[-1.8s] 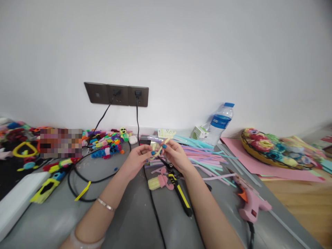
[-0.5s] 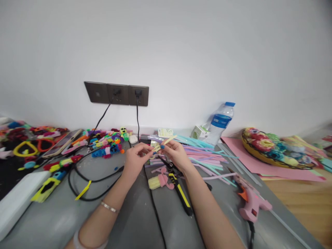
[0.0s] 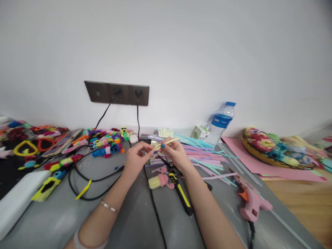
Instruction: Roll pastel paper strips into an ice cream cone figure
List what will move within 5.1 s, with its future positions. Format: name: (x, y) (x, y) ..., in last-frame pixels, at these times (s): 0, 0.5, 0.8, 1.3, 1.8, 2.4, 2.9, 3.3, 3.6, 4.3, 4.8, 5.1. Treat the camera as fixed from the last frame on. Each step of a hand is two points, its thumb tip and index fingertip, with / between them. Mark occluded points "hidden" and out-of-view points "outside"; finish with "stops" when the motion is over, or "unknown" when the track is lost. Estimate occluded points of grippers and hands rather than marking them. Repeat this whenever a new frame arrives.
left hand: (154, 150)/(154, 150) (155, 149)/(153, 149) (155, 150)/(153, 150) (155, 150)/(154, 150) (154, 152)/(156, 150) (152, 151)/(155, 152) (152, 151)/(154, 150) (151, 149)/(153, 149) (150, 148)/(153, 148) (155, 148)/(150, 143) (155, 148)/(147, 145) (153, 147)/(145, 146)
right hand: (162, 144)/(163, 145) (160, 146)/(161, 147) (160, 145)/(161, 146) (157, 148)/(158, 147) (160, 146)/(161, 146) (159, 147)/(159, 147) (159, 145)/(158, 145) (161, 144)/(159, 144) (160, 145)/(159, 144) (158, 148)/(159, 150) (158, 151)/(158, 152) (156, 150)/(158, 152)

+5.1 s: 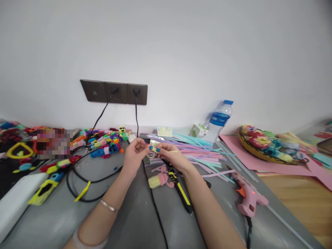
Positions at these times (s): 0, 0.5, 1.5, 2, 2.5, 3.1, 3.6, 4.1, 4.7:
left hand: (153, 146)/(145, 146) (157, 149)/(154, 148) (158, 151)/(155, 148) (158, 151)/(154, 149) (156, 148)/(151, 146) (160, 154)/(152, 149) (162, 166)/(161, 158) (160, 154)/(156, 151) (159, 154)/(157, 152)
right hand: (156, 150)/(157, 152) (158, 147)/(159, 150) (160, 150)/(160, 152) (159, 151)/(159, 153) (159, 153)/(159, 151) (163, 149)/(164, 149) (160, 156)/(159, 155) (159, 147)/(160, 145) (158, 147)/(160, 145)

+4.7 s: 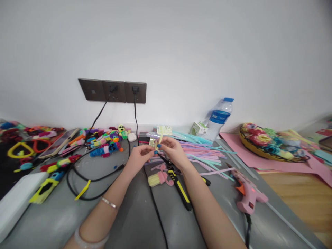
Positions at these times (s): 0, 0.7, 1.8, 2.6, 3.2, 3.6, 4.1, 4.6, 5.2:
left hand: (158, 153)/(156, 151) (159, 152)/(157, 152) (155, 150)/(157, 154) (157, 150)/(155, 153) (154, 145)/(151, 144) (153, 144)/(151, 143) (152, 145)/(150, 143) (151, 142)/(148, 142) (157, 148)/(153, 147)
right hand: (157, 145)/(159, 143) (158, 145)/(160, 144) (159, 142)/(161, 143) (161, 142)/(164, 143) (159, 145)/(165, 147) (157, 147)/(163, 148) (156, 149)/(159, 150) (158, 145)/(160, 145) (158, 145)/(156, 142)

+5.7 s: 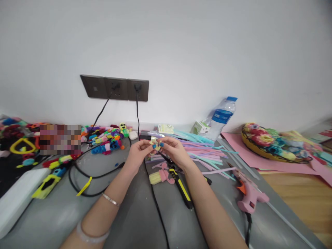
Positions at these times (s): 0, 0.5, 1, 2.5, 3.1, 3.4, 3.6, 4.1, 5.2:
left hand: (158, 145)/(153, 146) (160, 150)/(157, 150) (160, 153)/(157, 153) (157, 152)/(158, 149) (156, 148)/(151, 145) (156, 148)/(152, 144) (156, 150)/(153, 144) (154, 146)/(152, 142) (158, 147)/(156, 147)

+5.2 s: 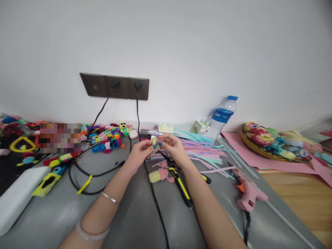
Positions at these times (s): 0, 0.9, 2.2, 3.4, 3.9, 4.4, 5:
pale yellow pipe cleaner strip: (155, 143) (154, 142) (157, 150) (155, 149) (153, 149) (157, 150) (158, 149)
pink hot glue gun: (249, 192) (249, 192) (249, 192) (249, 192) (249, 192) (247, 188) (298, 196)
left hand: (158, 146)/(156, 146) (153, 142)/(148, 141) (160, 155)/(157, 156) (156, 148)/(152, 148) (156, 150)/(152, 148) (159, 152)/(154, 148) (159, 152)/(155, 148)
right hand: (158, 143)/(159, 140) (159, 143)/(159, 144) (158, 149)/(159, 148) (159, 145)/(159, 145) (183, 124)/(179, 130) (251, 199)/(262, 220) (283, 201)/(284, 209)

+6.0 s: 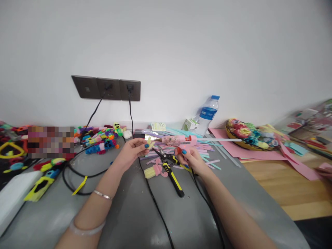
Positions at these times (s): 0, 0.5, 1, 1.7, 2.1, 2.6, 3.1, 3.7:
pink hot glue gun: (182, 142) (180, 142) (180, 143) (187, 142) (230, 142) (238, 176) (234, 176) (235, 178)
right hand: (182, 150)/(177, 158) (181, 151)/(177, 159) (181, 152)/(178, 161) (185, 150)/(182, 159) (231, 147)/(218, 156) (238, 172)/(237, 179) (232, 183)/(237, 186) (183, 176)/(182, 159)

